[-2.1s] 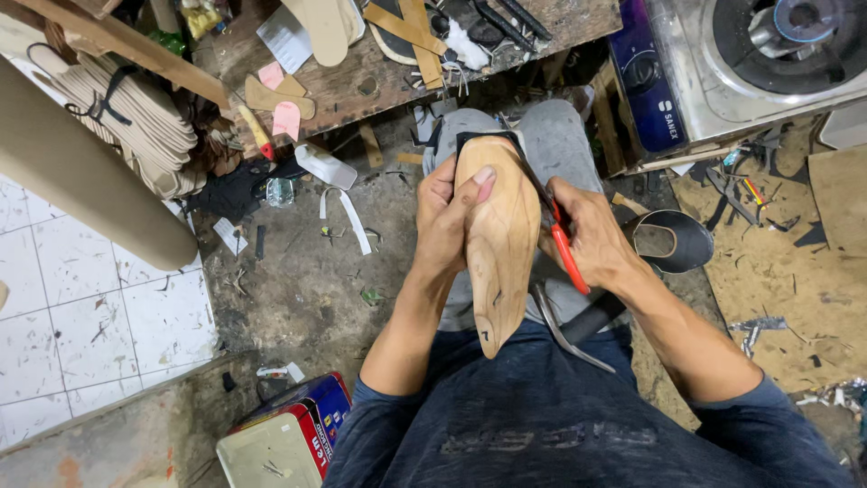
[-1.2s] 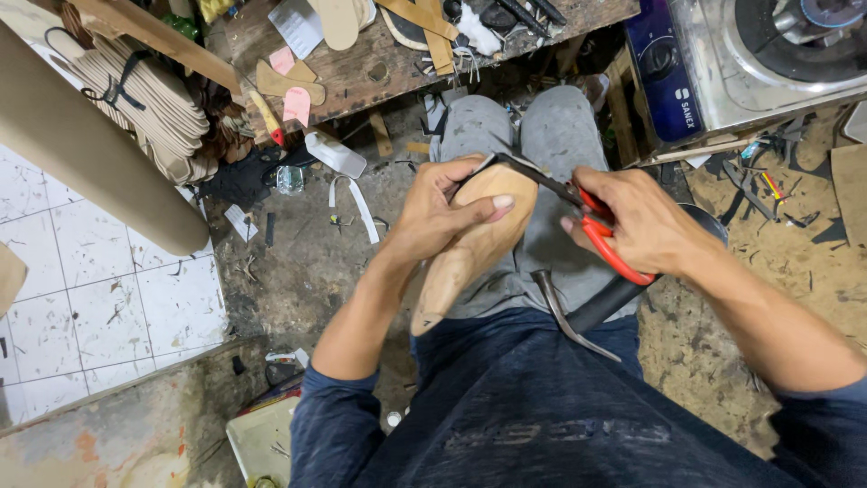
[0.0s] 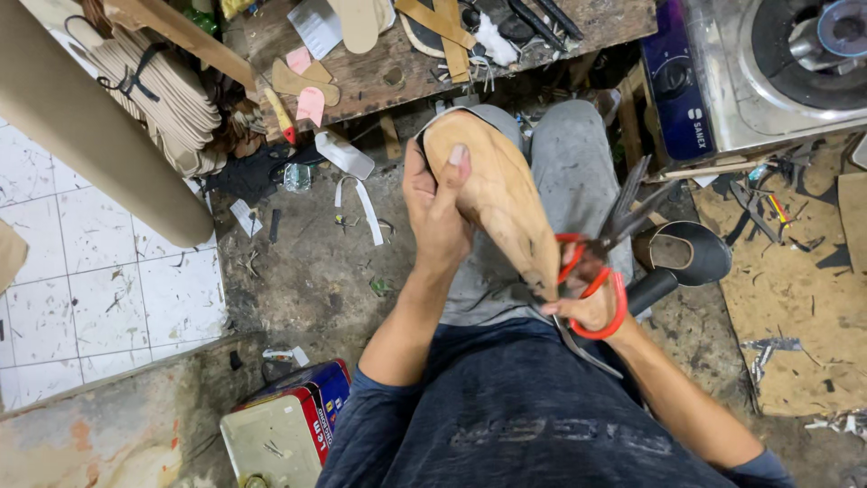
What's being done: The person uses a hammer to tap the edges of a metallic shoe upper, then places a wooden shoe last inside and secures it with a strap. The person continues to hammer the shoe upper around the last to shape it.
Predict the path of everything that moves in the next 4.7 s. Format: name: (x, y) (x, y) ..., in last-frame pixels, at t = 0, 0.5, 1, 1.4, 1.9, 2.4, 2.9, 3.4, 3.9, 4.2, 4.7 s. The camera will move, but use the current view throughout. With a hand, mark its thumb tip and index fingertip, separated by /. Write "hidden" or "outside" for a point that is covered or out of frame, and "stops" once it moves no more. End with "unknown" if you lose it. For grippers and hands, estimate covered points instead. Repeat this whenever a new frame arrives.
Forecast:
wooden shoe last: (499, 197) (581, 218) (403, 125) (404, 109) (423, 105) (426, 112) (431, 132) (451, 132) (518, 164) (516, 156) (507, 180)
red-handled scissors: (599, 255) (745, 154) (562, 220) (568, 224) (572, 225) (686, 144) (742, 88) (753, 94) stops
metallic bronze shoe upper: (684, 253) (684, 253) (684, 253) (684, 253) (684, 253) (684, 253) (684, 253) (684, 253) (684, 253) (684, 253) (704, 236)
left hand: (461, 158)/(449, 134) (570, 294)/(564, 232) (509, 181)/(475, 145) (509, 185)/(475, 139) (511, 197)/(488, 151) (495, 188)/(473, 145) (491, 178)/(475, 145) (518, 172)/(499, 140) (562, 214)/(566, 194) (433, 163)/(427, 145) (433, 172)/(431, 157)
right hand: (554, 315)/(568, 257) (646, 214)/(694, 153) (547, 237)/(541, 199) (539, 231)/(574, 225) (556, 227)/(584, 233) (666, 158)/(692, 162) (736, 106)/(768, 86) (696, 122)/(698, 112) (594, 170)/(602, 179) (599, 148)/(604, 164) (645, 213)/(648, 219)

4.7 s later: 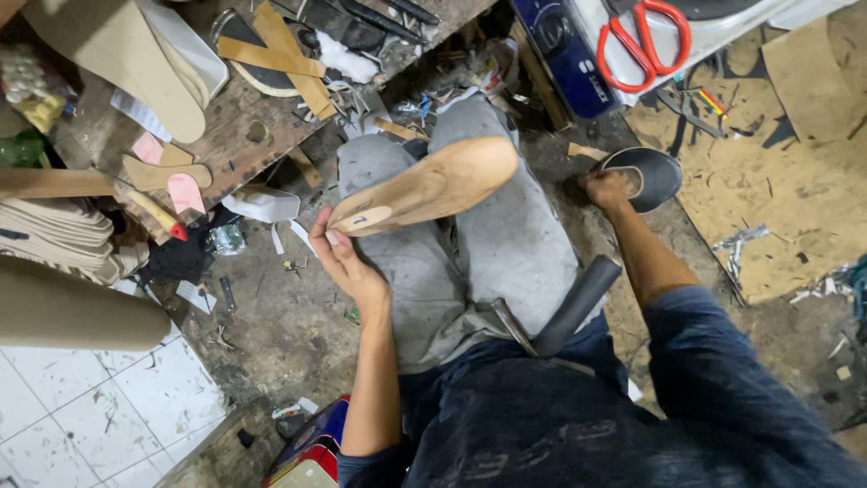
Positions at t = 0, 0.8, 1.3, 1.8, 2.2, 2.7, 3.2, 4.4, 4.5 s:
wooden shoe last: (427, 187) (439, 171) stops
metallic bronze shoe upper: (639, 179) (744, 110) (713, 31) outside outside outside outside (390, 233) (363, 219)
left hand: (332, 238)/(328, 213) (507, 219)/(516, 187) (509, 45)/(510, 13) outside outside outside outside (276, 226)/(254, 203) (278, 229)/(257, 206)
right hand: (578, 165)/(583, 168) (641, 203)/(685, 213) (505, 227)/(511, 212) (491, 222)/(492, 216) (496, 223)/(503, 219) (492, 219)/(493, 214) (486, 222)/(486, 218) (571, 65)/(568, 70) (549, 86)/(548, 86)

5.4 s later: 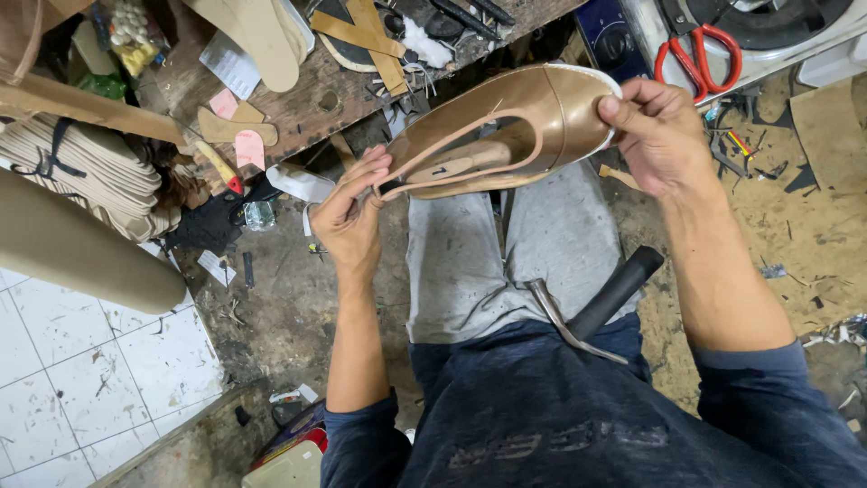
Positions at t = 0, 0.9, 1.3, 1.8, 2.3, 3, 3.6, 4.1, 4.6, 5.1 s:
metallic bronze shoe upper: (501, 129) outside (715, 46) (504, 111) (491, 144) (502, 154) (518, 171) (520, 169) (530, 179) (525, 175)
left hand: (392, 185)/(383, 168) outside (583, 49)/(584, 17) (360, 166)/(349, 148) (385, 192)/(378, 175) (411, 192)/(405, 171) (433, 208)/(427, 182) (445, 222)/(438, 195) (457, 230)/(447, 200) (452, 232)/(442, 206)
right hand: (607, 100)/(609, 102) (585, 159)/(562, 169) (725, 123)/(667, 116) (625, 78)/(614, 87) (578, 114)/(588, 120) (588, 123)/(595, 127) (612, 142)/(615, 144) (612, 141)/(617, 140) (616, 141)/(623, 143) (609, 145)/(617, 146)

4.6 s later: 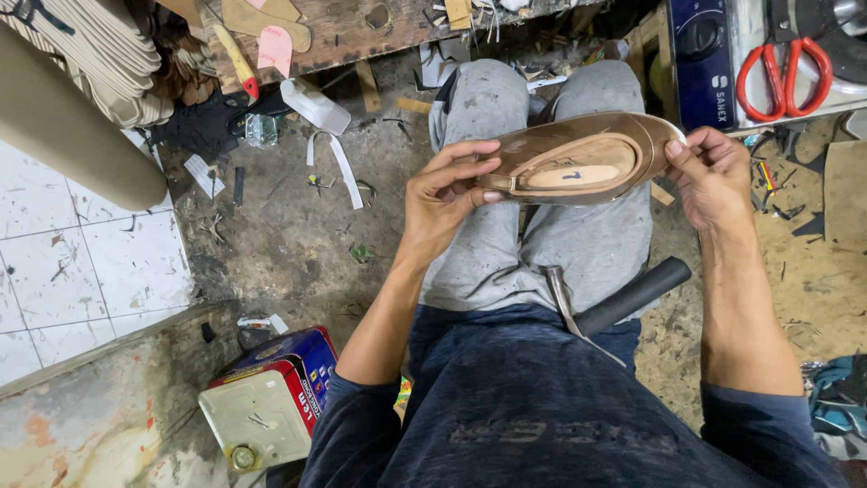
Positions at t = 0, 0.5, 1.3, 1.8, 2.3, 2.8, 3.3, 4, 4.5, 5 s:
wooden shoe last: (576, 168) (576, 168) (576, 168) (576, 168) (576, 168) (576, 168) (578, 154) (569, 200) (585, 3) outside
metallic bronze shoe upper: (580, 160) (577, 154) (583, 158) (588, 160) (567, 163) (563, 164) (559, 162) (510, 165) (526, 33) (479, 6)
left hand: (495, 195)/(494, 161) (488, 197)/(487, 165) (496, 207)/(495, 172) (504, 216)/(500, 180) (477, 208)/(472, 171) (454, 196)/(454, 174) (452, 190)/(449, 168) (610, 195)/(640, 147) outside outside
right hand: (673, 142)/(679, 146) (666, 144)/(674, 147) (666, 147)/(679, 150) (666, 147)/(681, 150) (661, 150)/(675, 153) (648, 153)/(663, 157) (654, 150)/(656, 152) (646, 163)/(636, 167) outside outside

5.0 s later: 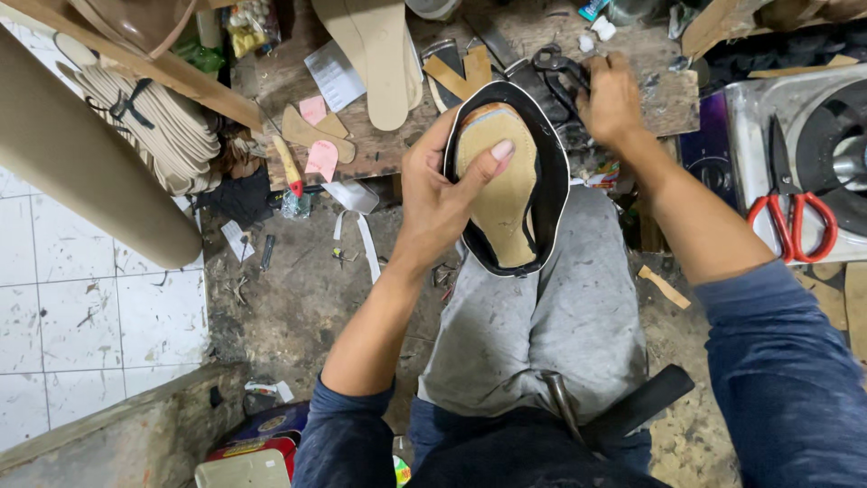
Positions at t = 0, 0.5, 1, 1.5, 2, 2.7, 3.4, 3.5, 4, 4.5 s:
wooden shoe last: (499, 187) (504, 269) (559, 384) (555, 396) outside outside outside outside (853, 462) outside
metallic bronze shoe upper: (508, 179) (509, 196) (527, 230) (526, 237) (608, 259) (624, 367) (656, 281) (657, 257) (661, 239) (656, 262)
black metal pincers: (566, 79) (704, 220) (652, 473) outside outside outside outside outside outside hidden
left hand: (506, 150)/(499, 109) (505, 168)/(491, 126) (531, 221)/(507, 177) (529, 228)/(504, 185) (610, 257)/(605, 210) (648, 364)/(687, 359) (653, 289)/(706, 256) (650, 264)/(705, 223) (647, 238)/(702, 191) (644, 250)/(696, 215)
right hand: (579, 91)/(583, 64) (669, 131)/(662, 110) (513, 280)/(573, 240) (502, 284)/(567, 233) (681, 366)/(680, 354) (689, 479)/(684, 444) (741, 342)/(767, 353) (724, 319)/(736, 319) (662, 287)/(687, 284) (710, 336)/(738, 313)

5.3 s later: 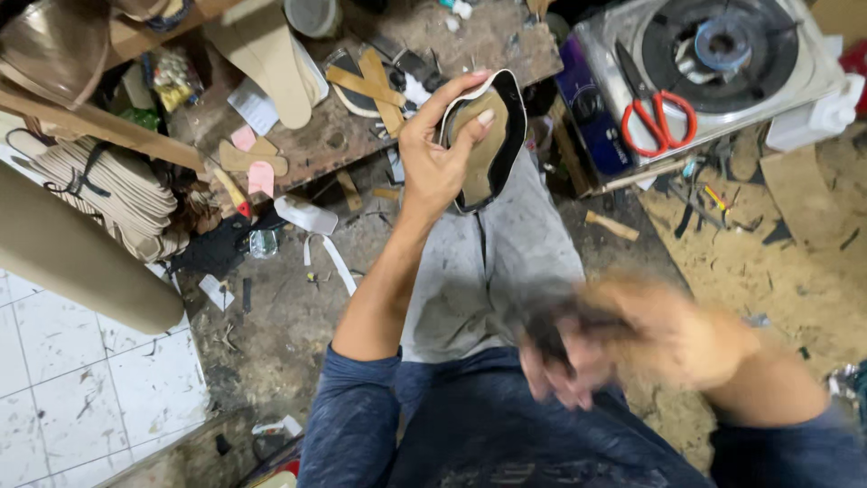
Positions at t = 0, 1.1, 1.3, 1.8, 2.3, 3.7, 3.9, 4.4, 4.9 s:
wooden shoe last: (480, 146) (479, 145) (479, 140) (484, 144) (481, 153) (477, 170) (475, 179) (482, 175) (478, 250)
metallic bronze shoe upper: (485, 141) (495, 138) (494, 131) (495, 134) (488, 144) (493, 158) (492, 156) (488, 170) (481, 247)
black metal pincers: (569, 332) (520, 145) (519, 142) (520, 141) (515, 136) (515, 167) (510, 174) (479, 247) (494, 371)
black-handled hammer: (571, 333) (571, 333) (571, 333) (571, 333) (571, 333) (571, 333) (571, 333) (571, 333) (577, 371)
left hand: (484, 119)/(478, 78) (492, 144)/(494, 83) (489, 133)/(501, 83) (492, 141)/(498, 75) (483, 139)/(492, 89) (490, 152)/(502, 111) (485, 172)/(497, 111) (473, 136)/(480, 94) (477, 190)/(457, 143)
right hand: (571, 361)/(567, 349) (513, 168)/(534, 158) (510, 163)/(530, 157) (512, 163)/(529, 156) (507, 171)/(527, 159) (507, 196)/(529, 182) (502, 204)/(524, 185) (496, 286)/(503, 273) (593, 392)/(586, 349)

